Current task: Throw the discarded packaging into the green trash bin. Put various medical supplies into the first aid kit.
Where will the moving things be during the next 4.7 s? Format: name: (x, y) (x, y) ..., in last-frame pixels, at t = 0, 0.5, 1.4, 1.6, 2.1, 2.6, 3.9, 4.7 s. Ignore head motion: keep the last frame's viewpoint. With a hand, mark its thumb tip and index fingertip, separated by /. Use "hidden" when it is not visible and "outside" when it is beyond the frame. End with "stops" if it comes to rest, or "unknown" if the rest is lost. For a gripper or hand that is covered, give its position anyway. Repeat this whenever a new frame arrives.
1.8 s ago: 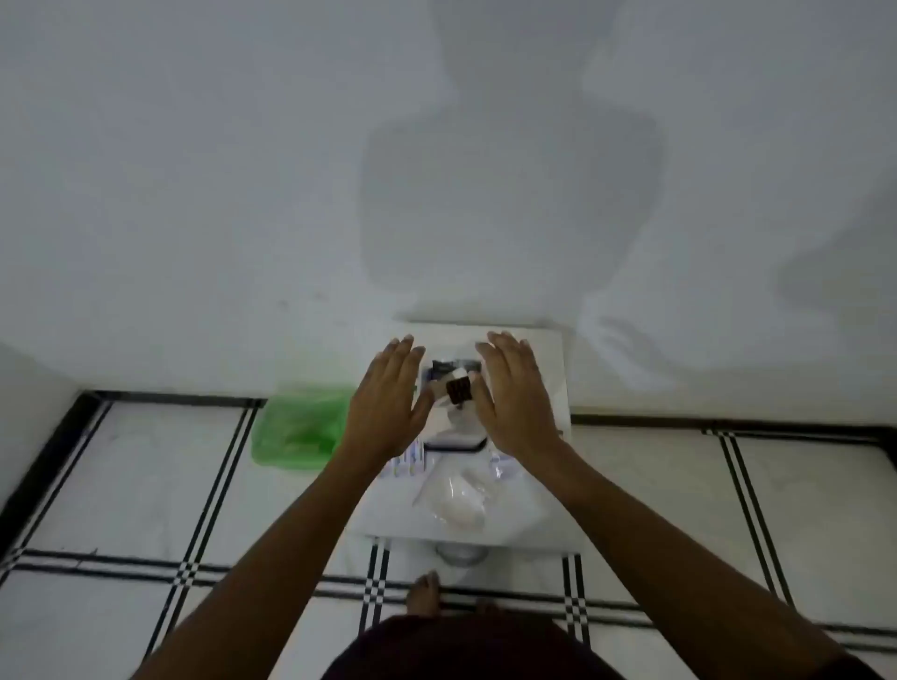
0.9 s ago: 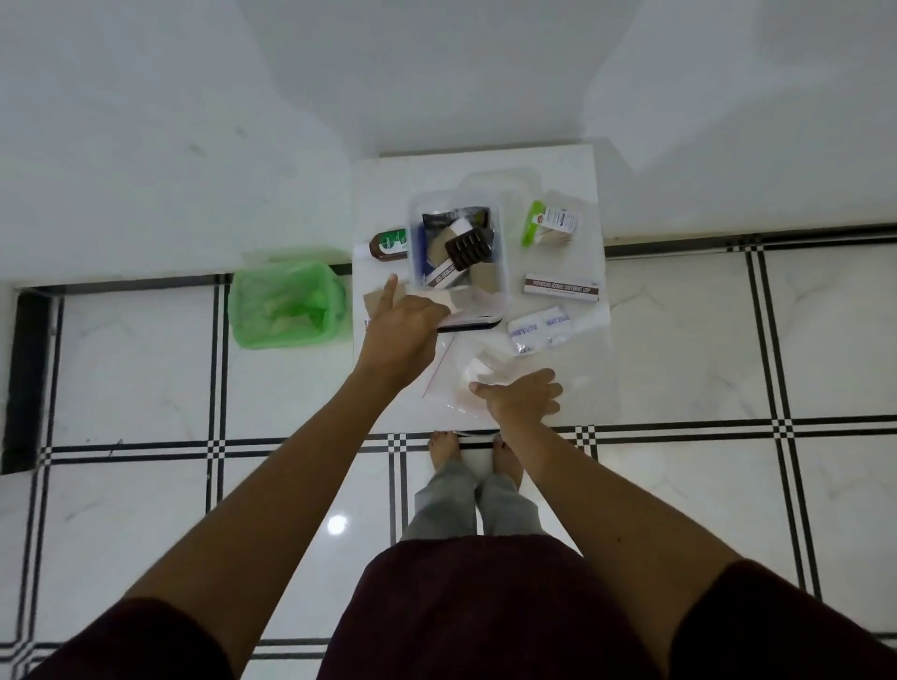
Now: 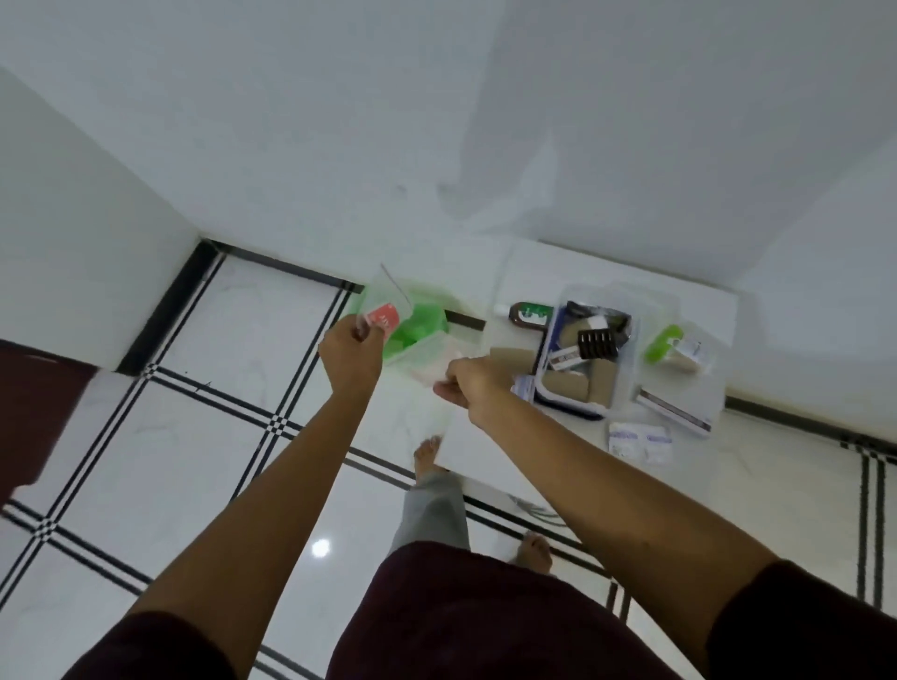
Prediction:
clear wrapper with red label: (383, 307) (394, 307) (399, 332) stops
clear plastic zip bag: (435, 360) (395, 306) hidden hidden hidden hidden hidden hidden
brown bottle with green label: (528, 315) (528, 315) (528, 315) (528, 315) (528, 315) (528, 315) (553, 303) (593, 385)
small jar with green lid: (678, 351) (678, 351) (678, 351) (678, 351) (678, 351) (678, 351) (671, 297) (592, 337)
left hand: (374, 329)/(369, 345) (352, 300)/(355, 301) (382, 314)/(383, 303) (398, 296)/(395, 280) (542, 385)/(548, 364) (511, 372)/(520, 351) (553, 316)/(555, 279) (591, 384)/(588, 384)
right hand: (448, 377)/(452, 368) (396, 314)/(408, 313) (403, 309)/(407, 304) (428, 304)/(427, 292) (567, 367)/(567, 341) (622, 401)/(627, 381) (657, 319)/(687, 272) (591, 340)/(590, 321)

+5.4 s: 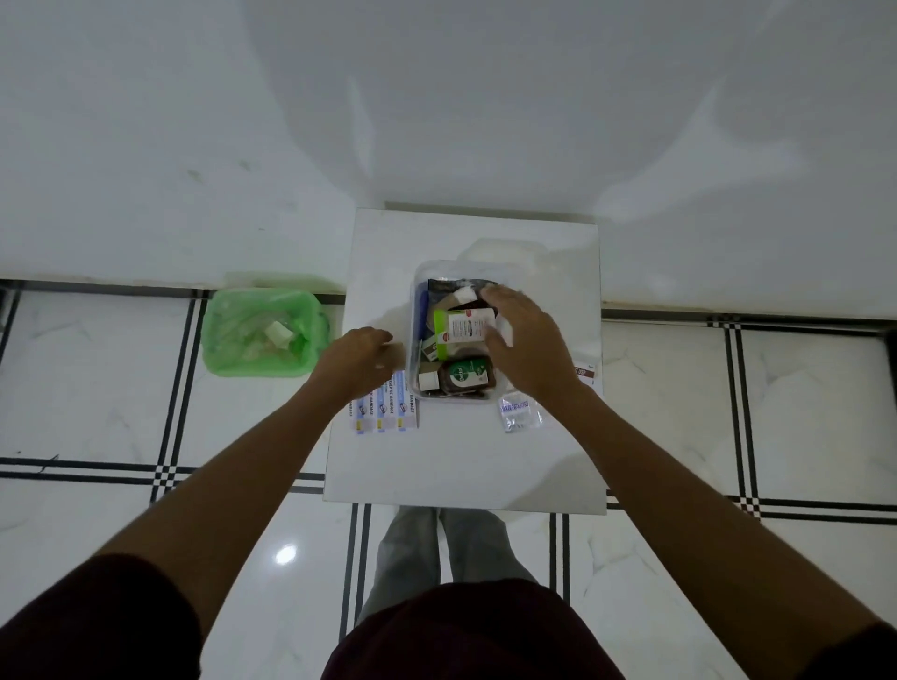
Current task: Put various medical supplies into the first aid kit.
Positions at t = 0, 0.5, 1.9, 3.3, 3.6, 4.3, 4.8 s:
tan bandage roll: (391, 356) (386, 285) (472, 296) stops
long white and brown ointment box: (577, 373) (549, 358) (433, 327) stops
strip of adhesive plasters: (384, 405) (384, 405) (390, 402) (452, 352) (470, 379) (455, 391) (455, 391)
silver foil pill strip: (526, 411) (526, 411) (526, 411) (526, 409) (527, 415) (476, 356) (456, 370)
left hand: (386, 365)/(383, 351) (399, 304)/(387, 271) (395, 420)/(368, 365) (438, 363)/(444, 342) (467, 380)/(460, 378) (409, 355)/(407, 350) (408, 360)/(407, 351)
right hand: (490, 323)/(488, 287) (560, 374)/(548, 351) (425, 326)/(441, 322) (534, 418)/(538, 386) (539, 421)/(542, 388) (481, 367)/(481, 350) (477, 365)/(484, 354)

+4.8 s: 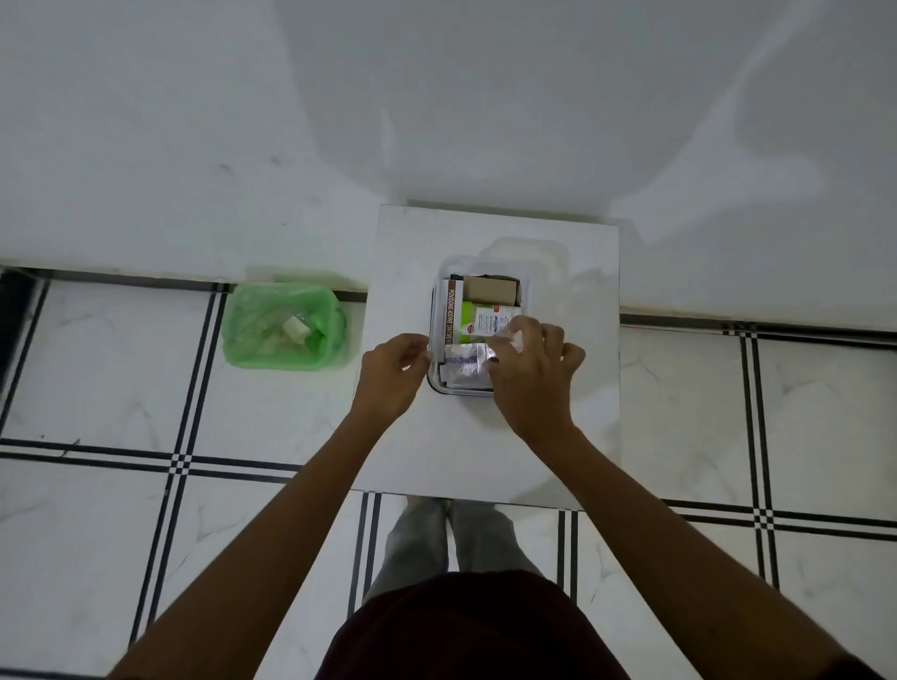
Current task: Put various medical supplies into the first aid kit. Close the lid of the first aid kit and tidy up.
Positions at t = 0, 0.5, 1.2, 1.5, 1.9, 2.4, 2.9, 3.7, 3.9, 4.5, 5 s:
small jar with green lid: (488, 320) (488, 320) (431, 316) (468, 317) hidden hidden hidden hidden hidden hidden hidden
tan bandage roll: (491, 290) (491, 290) (426, 284) (467, 284) hidden hidden hidden hidden hidden hidden hidden
long white and brown ointment box: (451, 317) (451, 317) (392, 312) (433, 309) hidden hidden hidden hidden hidden hidden hidden
silver foil pill strip: (475, 362) (480, 365) (432, 361) (463, 360) hidden hidden hidden hidden hidden hidden hidden
clear plastic first aid box: (481, 328) (481, 328) (427, 326) (461, 324) (466, 325) (470, 331) (466, 324) stops
dark lid with first aid label: hidden hidden (505, 325) (528, 287) (485, 324) (470, 327) (466, 321) stops
left hand: (428, 351)/(427, 343) (434, 352)/(431, 354) (385, 362)/(389, 363) (418, 353)/(421, 354) (412, 314)/(418, 319) (425, 324)/(416, 309) (428, 335)/(417, 315) (423, 326)/(425, 337) (424, 328)/(427, 339) (411, 283)/(424, 316) (413, 283)/(423, 310)
right hand: (496, 358)/(503, 348) (554, 343)/(551, 338) (541, 347)/(545, 354) (538, 317)/(539, 313) (428, 379)/(444, 353) (513, 324)/(516, 335) (519, 314)/(511, 330) (508, 312)/(509, 328) (509, 316)/(506, 334) (512, 279)/(510, 303) (516, 281)/(503, 305)

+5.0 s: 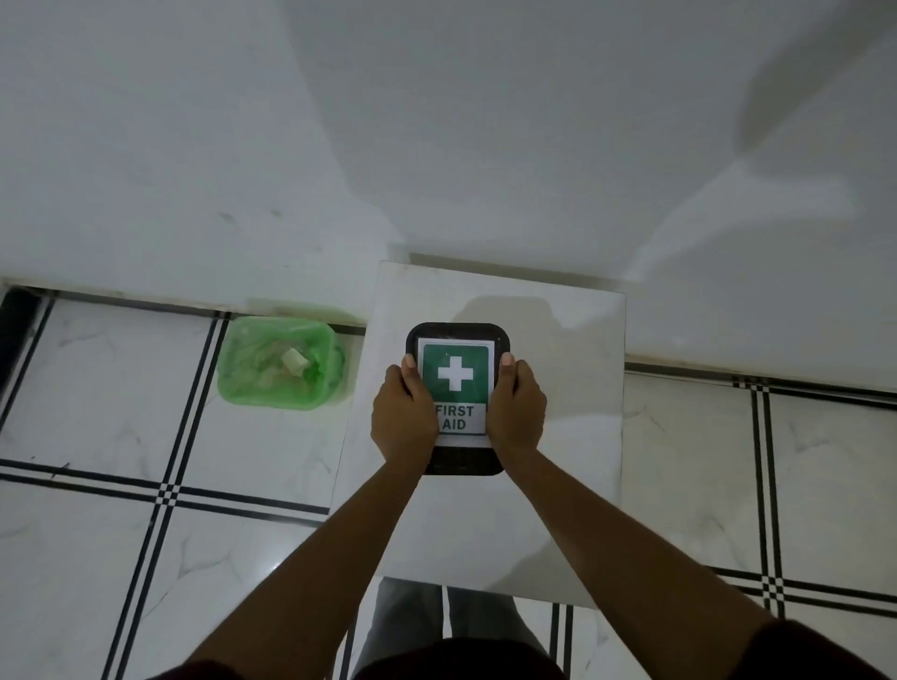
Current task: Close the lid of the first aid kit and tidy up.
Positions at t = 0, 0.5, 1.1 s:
left hand: (404, 360)/(414, 384) (456, 369)/(429, 324) (443, 379)/(417, 333)
right hand: (513, 358)/(499, 380) (465, 373)/(500, 333) (485, 380)/(509, 347)

